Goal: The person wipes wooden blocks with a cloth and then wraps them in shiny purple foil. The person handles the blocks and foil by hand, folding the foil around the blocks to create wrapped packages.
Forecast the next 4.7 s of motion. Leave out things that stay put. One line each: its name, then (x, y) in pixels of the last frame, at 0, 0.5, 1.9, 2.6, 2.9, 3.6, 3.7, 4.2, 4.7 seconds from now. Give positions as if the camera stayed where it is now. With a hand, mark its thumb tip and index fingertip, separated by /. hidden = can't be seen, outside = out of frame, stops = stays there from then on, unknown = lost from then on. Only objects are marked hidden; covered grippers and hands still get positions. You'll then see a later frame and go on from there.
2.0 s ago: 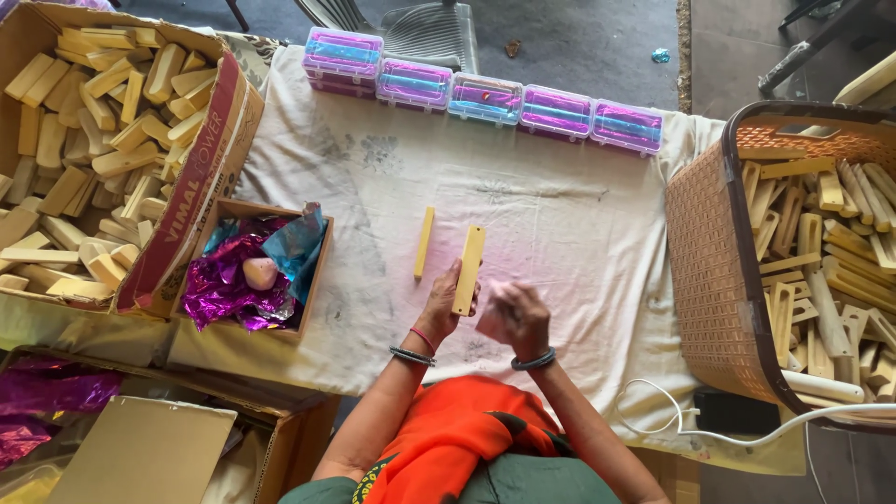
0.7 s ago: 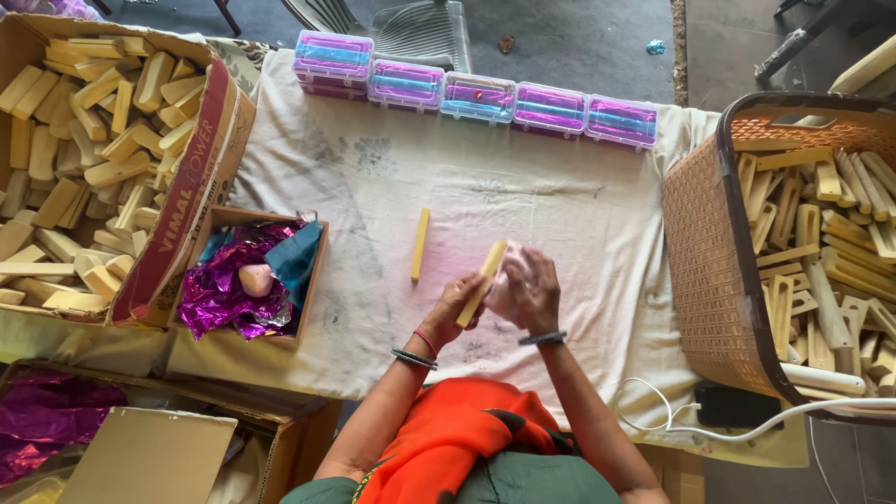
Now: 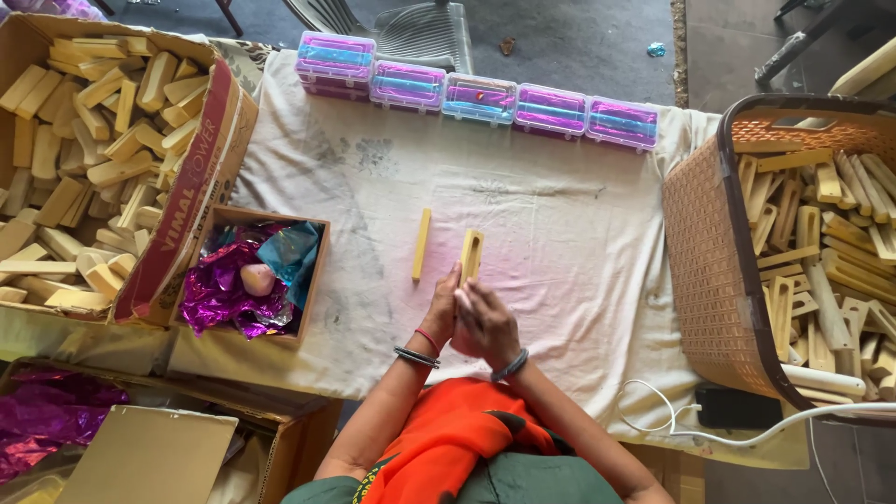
wooden block with holes: (469, 269) (479, 282) (463, 272) (472, 281) (507, 289) (524, 298) (531, 288) stops
grooved wooden block: (421, 244) (421, 244) (421, 244) (421, 244) (421, 244) (424, 254) (439, 255) (475, 277) (479, 295)
pink cloth: (469, 322) (507, 267) (465, 327) (592, 271) (601, 285) stops
left hand: (455, 263)/(472, 277) (471, 270)/(483, 287) (451, 263)/(469, 271) (473, 280)/(477, 285) (503, 287)/(504, 287) (424, 275)/(425, 278) (435, 280)/(441, 281) (471, 309)/(479, 315) (447, 301)/(452, 302)
right hand: (466, 305)/(463, 287) (504, 263)/(503, 256) (470, 310)/(471, 300) (571, 270)/(582, 258) (520, 294)/(497, 299) (533, 315)/(541, 304) (539, 307)/(548, 298) (474, 293)/(475, 278) (487, 313)/(490, 298)

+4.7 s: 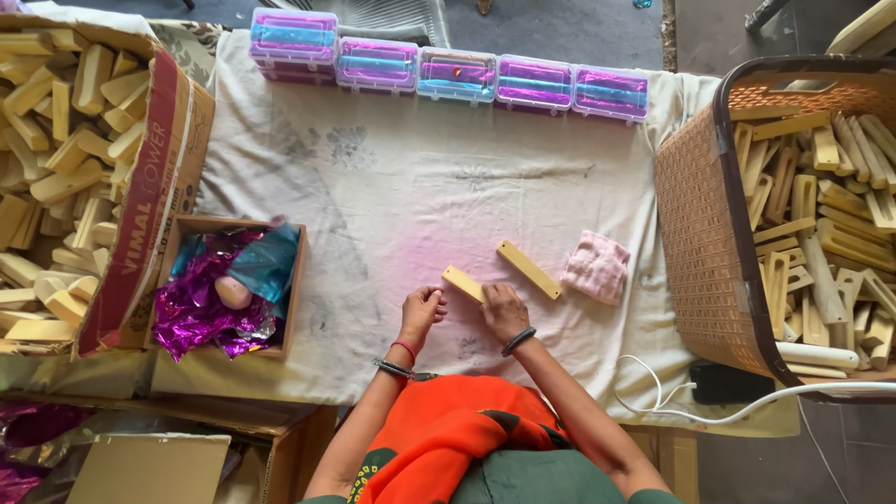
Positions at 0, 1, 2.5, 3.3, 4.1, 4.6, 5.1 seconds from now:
wooden block with holes: (529, 270) (478, 276) (525, 236) (527, 239) (529, 251) stops
grooved wooden block: (470, 288) (443, 281) (519, 241) (521, 242) (524, 256) stops
left hand: (439, 290)/(444, 290) (436, 285)/(452, 283) (442, 289)/(452, 281) (440, 289)/(451, 282) (384, 318)/(389, 310) (181, 348)/(185, 336) (204, 306)/(191, 308)
right hand: (480, 302)/(482, 285) (482, 285)/(490, 268) (526, 258)/(538, 228) (529, 260)/(538, 232) (488, 305)/(492, 290) (498, 287)/(504, 282) (503, 283)/(510, 278)

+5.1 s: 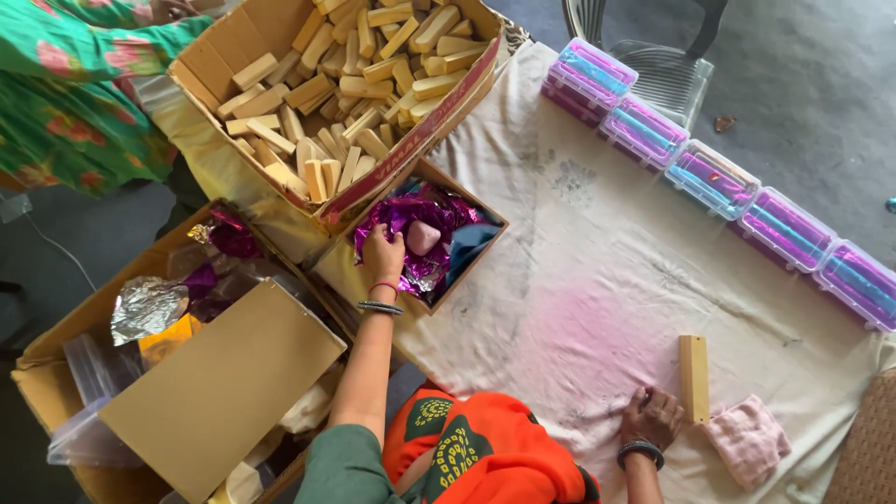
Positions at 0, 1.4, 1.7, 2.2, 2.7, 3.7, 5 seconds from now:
purple foil sheet with silver back: hidden hidden hidden hidden (424, 249) (471, 272) (555, 323)
left hand: (399, 230)/(389, 225) (352, 240)/(347, 245) (352, 230)/(349, 233) (415, 215)/(409, 199) (417, 206)/(414, 202) (497, 237)/(496, 241) (552, 273)/(550, 273)
right hand: (641, 388)/(650, 389) (640, 388)/(649, 389) (640, 386)/(648, 389) (640, 390)/(647, 392) (581, 316)/(587, 309) (553, 307)/(542, 302) (610, 328)/(607, 326)

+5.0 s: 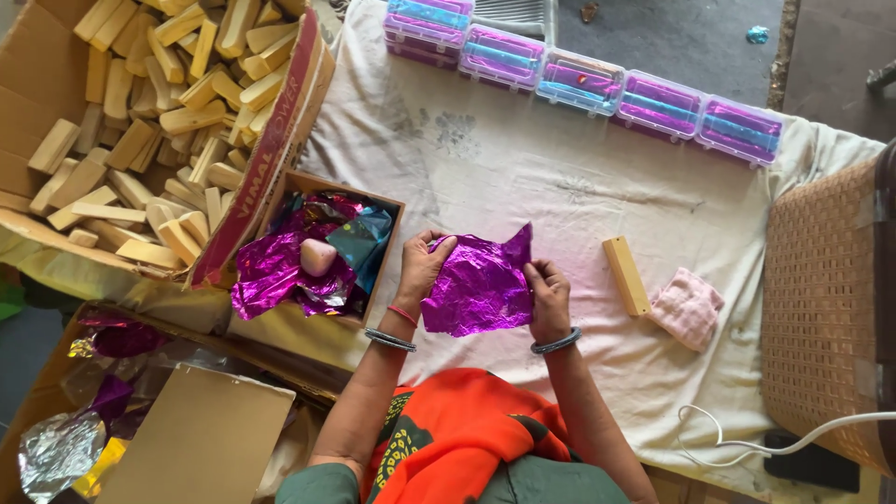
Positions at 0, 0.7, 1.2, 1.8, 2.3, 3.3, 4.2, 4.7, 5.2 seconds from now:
pink cloth: (686, 308) (686, 308) (686, 308) (686, 308) (686, 308) (686, 308) (686, 308) (686, 304) (527, 285)
purple foil sheet with silver back: (477, 284) (490, 288) (495, 291) (514, 281) (519, 263) (525, 286) (534, 284) (526, 274) (526, 274)
left hand: (455, 238)/(453, 238) (458, 244)/(457, 249) (454, 251)/(451, 259) (443, 245)/(447, 253) (495, 260)/(517, 272) (497, 282)/(499, 280) (525, 330)/(533, 287) (528, 342)/(542, 293) (515, 332)/(526, 301)
right hand: (527, 267)/(524, 265) (543, 270)/(538, 268) (552, 268)/(546, 268) (569, 273)/(565, 273) (514, 306)/(515, 300) (546, 293)/(572, 272) (603, 299)/(623, 282) (678, 320)/(691, 296) (538, 297)/(538, 285)

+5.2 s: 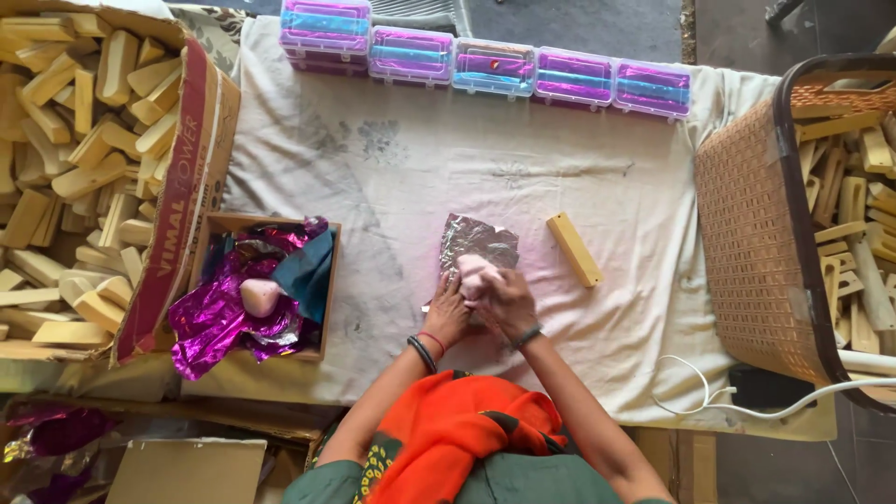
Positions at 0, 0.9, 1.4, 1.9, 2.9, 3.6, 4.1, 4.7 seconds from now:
pink cloth: (477, 277) (440, 251) (478, 247) (462, 280) (497, 279) (460, 231) (489, 305) (617, 316)
left hand: (478, 322)/(483, 290) (464, 352)/(475, 316) (466, 351)/(475, 315) (461, 245)/(463, 231) (459, 302)/(470, 243) (461, 305)/(442, 231) (462, 300)/(442, 230) (477, 297)/(433, 246)
right hand: (492, 285)/(489, 274) (447, 262)/(441, 236) (469, 256)/(478, 226) (447, 292)/(451, 258) (506, 285)/(499, 272) (454, 254)/(455, 222) (501, 316)/(488, 294) (505, 311)/(528, 293)

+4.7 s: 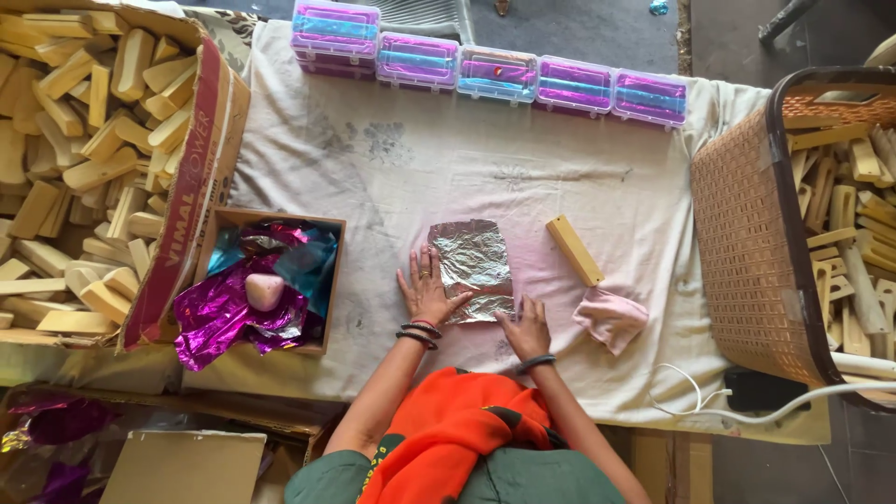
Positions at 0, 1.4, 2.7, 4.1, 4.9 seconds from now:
wooden block with holes: (577, 251) (577, 251) (568, 244) (458, 253) (462, 261)
grooved wooden block: (568, 255) (568, 255) (561, 248) (455, 259) (460, 265)
purple foil sheet with silver back: (470, 270) (456, 281) stops
left hand: (473, 298)/(431, 246) (450, 266)/(445, 267) (471, 313)/(472, 276) (470, 314)/(470, 279) (468, 315)/(456, 282)
right hand: (500, 312)/(523, 295) (470, 290)/(471, 271) (566, 258)/(575, 238) (472, 260)/(465, 246) (478, 244)/(480, 224)

